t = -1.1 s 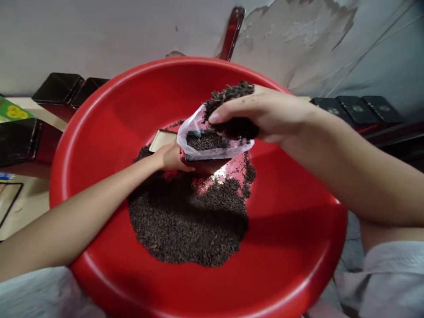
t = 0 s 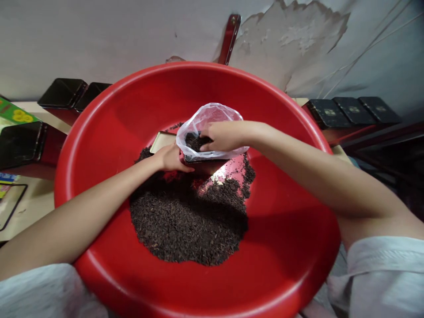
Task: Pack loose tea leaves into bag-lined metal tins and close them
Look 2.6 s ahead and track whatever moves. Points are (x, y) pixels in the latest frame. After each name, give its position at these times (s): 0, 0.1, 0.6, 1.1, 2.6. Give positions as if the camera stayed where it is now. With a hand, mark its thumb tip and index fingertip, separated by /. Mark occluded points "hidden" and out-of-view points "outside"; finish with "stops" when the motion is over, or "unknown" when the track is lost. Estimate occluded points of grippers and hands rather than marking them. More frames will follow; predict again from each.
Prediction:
handful of dark tea leaves: (197, 142) (196, 142) (207, 145) (207, 145) (203, 148)
left hand: (194, 171)/(193, 153) (193, 171)/(194, 152) (185, 166)/(196, 148) (181, 124)/(177, 130) (187, 119)/(182, 108)
right hand: (202, 144)/(205, 144) (202, 147)/(203, 146) (217, 135)/(215, 126) (242, 114)/(241, 118) (214, 148)/(203, 150)

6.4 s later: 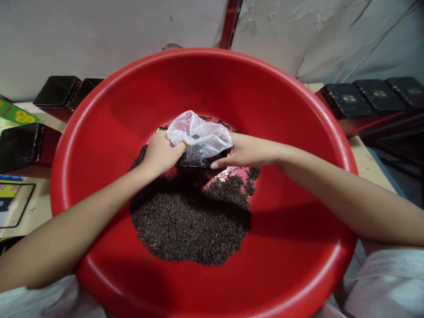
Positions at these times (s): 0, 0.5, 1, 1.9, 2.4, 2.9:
translucent plastic liner bag: (200, 137) (204, 137) (203, 128) (213, 125) (212, 135) (212, 131)
left hand: (185, 142)/(178, 149) (199, 156)/(201, 151) (172, 117)/(173, 106) (207, 173)/(205, 166) (185, 118)/(185, 123) (153, 104)/(162, 107)
right hand: (209, 165)/(193, 151) (210, 136)/(209, 136) (220, 122)/(235, 120) (257, 103)/(248, 99) (215, 177)/(225, 186) (239, 203)/(237, 208)

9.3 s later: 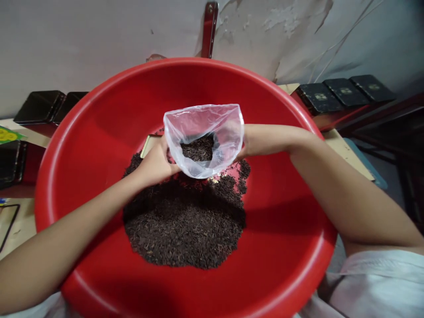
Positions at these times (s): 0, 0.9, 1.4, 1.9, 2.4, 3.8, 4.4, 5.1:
translucent plastic liner bag: (204, 139) (189, 147) (197, 148) (195, 149) (192, 151) (193, 151) (187, 157) (194, 157)
left hand: (188, 163)/(183, 144) (189, 152)/(189, 151) (187, 166)/(188, 170) (193, 153)/(186, 130) (191, 153)/(187, 144) (188, 171)/(191, 152) (192, 162)/(187, 153) (159, 170)/(157, 166)
right hand: (221, 154)/(214, 140) (201, 170)/(196, 153) (198, 147)/(196, 146) (195, 149)/(197, 141) (191, 155)/(187, 151) (205, 189)/(189, 152) (197, 182)/(190, 150) (207, 130)/(206, 132)

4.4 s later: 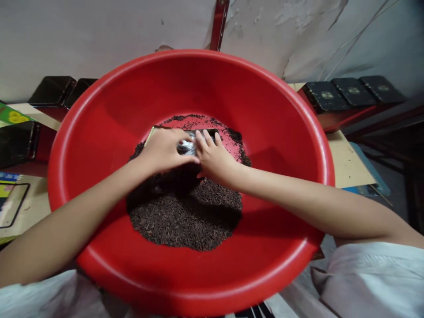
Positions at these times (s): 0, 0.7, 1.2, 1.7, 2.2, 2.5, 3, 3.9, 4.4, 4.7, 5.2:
black tin lid with gold emblem: (154, 134) (159, 141) (149, 101) (190, 137) (194, 146) (197, 144) (197, 147) (197, 147) (199, 146) (199, 146) (202, 145)
left hand: (194, 151)/(190, 143) (162, 159)/(160, 156) (138, 96)/(133, 100) (175, 117)/(179, 127) (191, 171)/(195, 124) (194, 166)/(197, 127) (192, 169)/(196, 127) (194, 167)/(203, 130) (187, 125)/(188, 128) (184, 123)/(191, 136) (204, 148)/(197, 130)
right hand: (198, 171)/(193, 140) (211, 120)/(210, 122) (210, 114)/(208, 107) (200, 162)/(185, 119) (204, 170)/(188, 131) (206, 170)/(191, 125) (206, 164)/(195, 127) (197, 166)/(196, 129) (202, 125)/(202, 124) (201, 119)/(208, 137) (197, 118)/(202, 134)

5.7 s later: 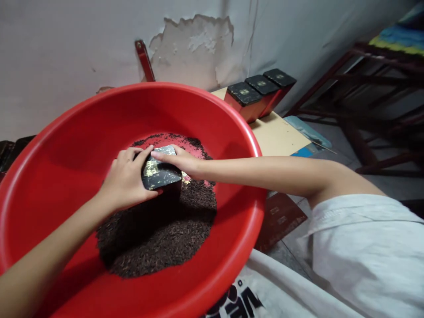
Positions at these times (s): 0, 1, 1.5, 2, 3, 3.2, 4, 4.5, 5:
red and black metal tea tin: (164, 184) (282, 149) (266, 133) (262, 130) (262, 124) stops
black tin lid with gold emblem: (161, 168) (289, 141) (272, 118) (267, 116) stops
left hand: (160, 187)/(155, 146) (266, 138)/(303, 122) (262, 135)/(267, 122) (265, 130)/(263, 127) (247, 132)/(249, 127) (178, 177)/(176, 179) outside unknown
right hand: (152, 161)/(156, 149) (266, 147)/(312, 134) (261, 130)/(289, 122) (259, 129)/(281, 117) (272, 126)/(292, 113) (220, 154)/(216, 150) (171, 231)/(166, 215) (168, 179)/(163, 168) (154, 118)/(161, 128)

